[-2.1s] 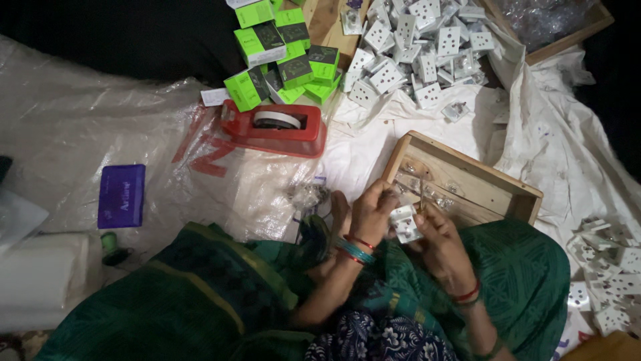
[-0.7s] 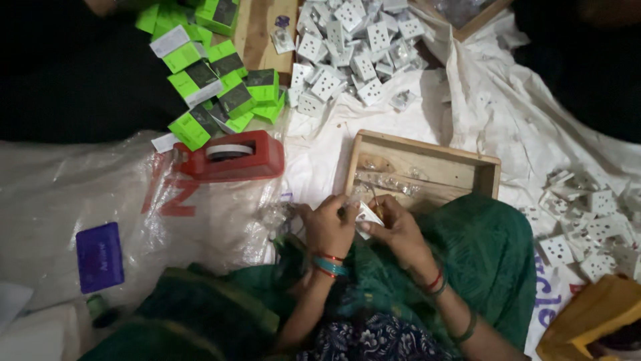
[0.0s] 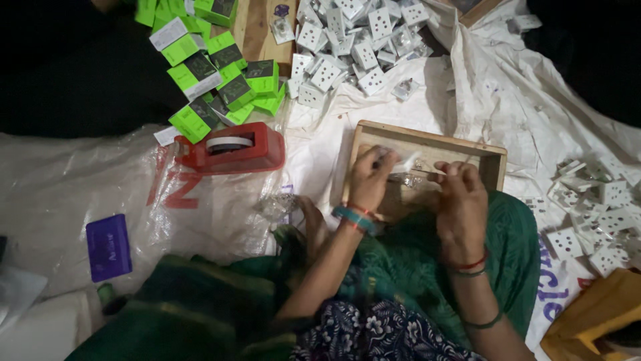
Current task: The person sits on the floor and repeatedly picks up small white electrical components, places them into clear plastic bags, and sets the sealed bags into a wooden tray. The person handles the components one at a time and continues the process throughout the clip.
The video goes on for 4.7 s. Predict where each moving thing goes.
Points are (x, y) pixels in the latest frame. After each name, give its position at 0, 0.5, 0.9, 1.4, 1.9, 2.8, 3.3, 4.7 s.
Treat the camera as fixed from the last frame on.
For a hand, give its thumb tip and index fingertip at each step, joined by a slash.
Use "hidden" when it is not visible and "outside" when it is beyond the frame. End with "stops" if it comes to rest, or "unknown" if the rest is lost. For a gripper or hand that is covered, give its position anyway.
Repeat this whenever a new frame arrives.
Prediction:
small screwdriver with amber handle: (433, 174) (422, 170) (402, 169) (378, 225) (374, 227) (386, 182) (381, 180) hidden
white electrical socket: (399, 163) (405, 177) (387, 185) (369, 207) (367, 204) (371, 203) (367, 195) (423, 178)
small clear plastic bag: (401, 162) (393, 174) (363, 179) (327, 182) (325, 183) (358, 181) stops
left hand: (394, 156)/(397, 155) (401, 183)/(398, 180) (364, 184)/(366, 182) (328, 173)/(336, 177) (327, 173)/(330, 173) (368, 192)/(366, 185) (346, 181)/(345, 177) (338, 181)/(344, 184)
right hand: (451, 168)/(448, 170) (417, 181)/(414, 176) (381, 202)/(390, 179) (372, 213)/(363, 186) (370, 213)/(357, 190) (380, 196)/(379, 193) (374, 196)/(375, 192) (423, 182)/(421, 179)

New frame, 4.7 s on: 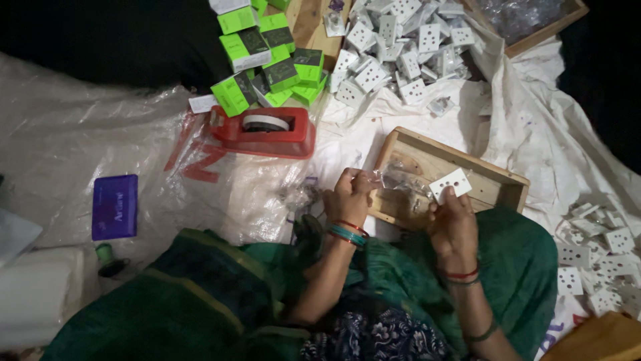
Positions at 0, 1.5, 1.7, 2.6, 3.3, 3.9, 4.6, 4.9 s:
small screwdriver with amber handle: hidden hidden hidden (442, 88) (379, 189) (361, 201) (377, 198) (378, 204)
white electrical socket: hidden hidden hidden (431, 88) (335, 170) (331, 178) (353, 189) (359, 195)
small clear plastic bag: (386, 179) (389, 204) (376, 202) hidden hidden hidden hidden hidden
small clear plastic bag: hidden hidden hidden hidden (335, 170) (331, 178) (353, 189) (359, 195)
left hand: (365, 176)/(369, 180) (384, 193)/(398, 193) (371, 189)/(377, 188) (349, 180)/(354, 179) (332, 170)/(339, 167) (344, 172)/(335, 172) (362, 191)/(350, 187) (371, 204)/(364, 196)
right hand: (450, 190)/(447, 187) (393, 201)/(392, 184) (395, 191)/(386, 161) (421, 110)/(430, 92) (379, 195)/(370, 185) (368, 209)/(362, 205) (383, 210)/(374, 195) (382, 210)/(376, 201)

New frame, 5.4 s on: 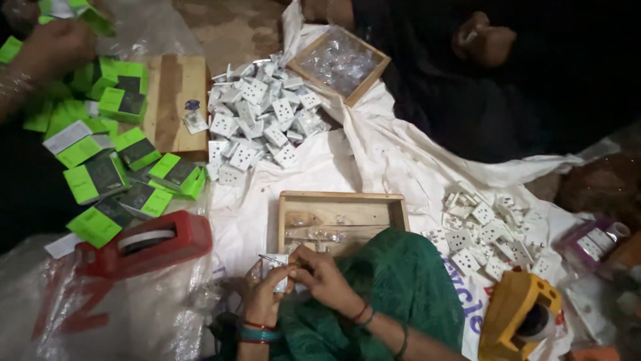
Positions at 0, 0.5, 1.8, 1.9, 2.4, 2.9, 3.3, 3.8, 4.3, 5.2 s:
small screwdriver with amber handle: (280, 262) (303, 248) (306, 239) (304, 240) (299, 248) (308, 236) (328, 217) (355, 203) hidden hidden
white electrical socket: (274, 272) (292, 266) (292, 260) (289, 264) (277, 263) (302, 260) (318, 233) (339, 214) (402, 193) hidden
small clear plastic bag: (274, 269) (290, 261) (283, 256) (280, 260) (267, 266) (270, 265) (265, 264) (255, 273) (259, 266) (257, 263)
left hand: (287, 270)/(289, 265) (300, 265)/(303, 256) (276, 257)/(276, 254) (274, 257)/(275, 254) (262, 258)/(265, 261) (249, 257)/(258, 262) (237, 262)/(252, 259) (222, 262)/(240, 265) (253, 261)/(245, 266) (249, 255)/(262, 252)
right hand: (293, 273)/(295, 269) (306, 246)/(301, 244) (300, 260)/(299, 249) (297, 261)/(297, 249) (293, 257)/(289, 251) (306, 256)/(301, 254) (325, 228)/(320, 224) (347, 211)/(343, 208) (410, 190)/(412, 194) (265, 276)/(250, 258)

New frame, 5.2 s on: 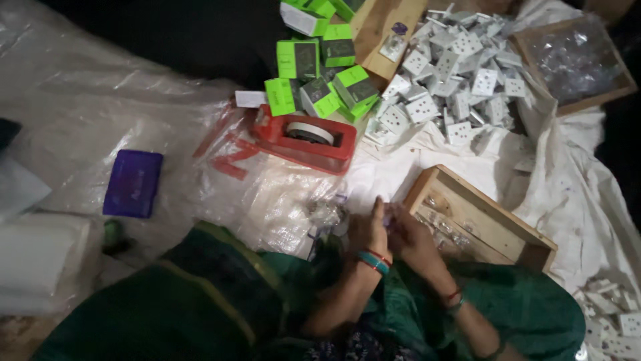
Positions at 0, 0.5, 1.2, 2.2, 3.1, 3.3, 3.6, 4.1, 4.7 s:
small screwdriver with amber handle: hidden hidden (427, 219) (419, 239) (433, 248) (438, 243) (443, 245) (446, 247) (448, 246)
white electrical socket: (379, 132) (379, 135) (412, 205) (399, 218) (411, 238) (417, 240) (425, 242) (424, 244) (423, 250)
small clear plastic bag: hidden hidden (411, 205) (398, 217) (409, 237) (415, 239) (423, 241) stops
left hand: (381, 207)/(390, 212) (382, 200)/(382, 186) (422, 211)/(413, 203) (407, 217)/(400, 213) (417, 248)/(412, 242) (428, 253)/(419, 247) (436, 256)/(427, 243) (430, 251)/(419, 242) (425, 249)/(424, 250)
right hand: (394, 236)/(392, 212) (381, 148)/(381, 127) (416, 220)/(413, 208) (422, 245)/(419, 230) (436, 257)/(432, 240) (435, 253)/(437, 238) (437, 254)/(440, 243) (438, 254)/(439, 245) (444, 258)/(437, 248)

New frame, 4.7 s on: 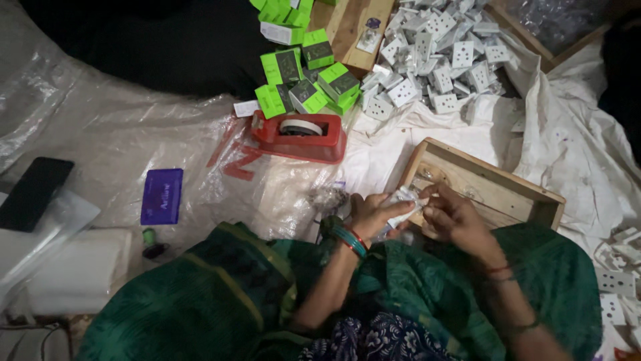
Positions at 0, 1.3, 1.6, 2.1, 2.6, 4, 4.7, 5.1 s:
small screwdriver with amber handle: (429, 199) (434, 195) (434, 195) (444, 189) hidden (463, 221) (428, 229) (407, 234)
white electrical socket: (405, 206) (424, 214) (425, 214) (433, 210) (436, 213) (482, 192) hidden hidden
small clear plastic bag: (405, 203) (416, 205) (416, 206) (425, 204) (415, 227) (407, 206) (394, 218) (395, 215)
left hand: (407, 205)/(410, 208) (429, 204)/(423, 190) (423, 207)/(416, 197) (424, 206)/(424, 206) (406, 205)/(413, 202) (413, 207)/(403, 201) (400, 213)/(403, 182) (389, 201)/(399, 207)
right hand: (426, 211)/(420, 203) (430, 208)/(430, 198) (433, 206)/(430, 201) (446, 197)/(431, 191) (449, 201)/(436, 201) (500, 183)/(464, 179) (640, 256)/(639, 251) (396, 233)/(405, 227)

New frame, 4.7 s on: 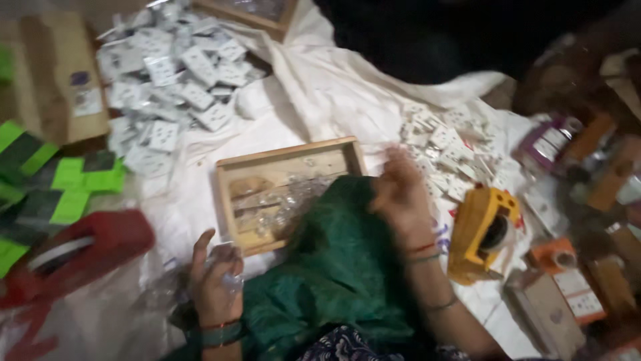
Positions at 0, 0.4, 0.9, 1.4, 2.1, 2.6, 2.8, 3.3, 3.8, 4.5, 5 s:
small screwdriver with amber handle: (257, 261) (241, 284) (239, 208) (114, 186) (156, 223) (190, 253) (195, 252) (208, 254) (200, 264) (222, 266) (215, 254)
white electrical socket: hidden hidden hidden (97, 172) (191, 239) (157, 270) (147, 280) (150, 282) (164, 281) (201, 278) (208, 273)
small clear plastic bag: (229, 269) (225, 268) (199, 284) hidden hidden hidden hidden hidden hidden hidden hidden
left hand: (229, 261)/(212, 229) (216, 254)/(230, 250) (179, 256)/(180, 270) (177, 254)/(181, 245) (193, 245)/(195, 236) (163, 265)/(164, 257) (153, 266)/(152, 259) (160, 268)/(158, 265) (183, 266)/(181, 263) (222, 280)/(217, 267) (207, 266)/(209, 260)
right hand: (397, 159)/(394, 156) (230, 292)/(233, 279) (231, 228)/(220, 222) (133, 197)/(102, 179) (195, 220)/(197, 223) (199, 275)/(184, 255) (211, 265)/(193, 257) (220, 260)/(207, 254) (207, 268)/(192, 261) (227, 270)/(214, 265) (214, 265)/(211, 260)

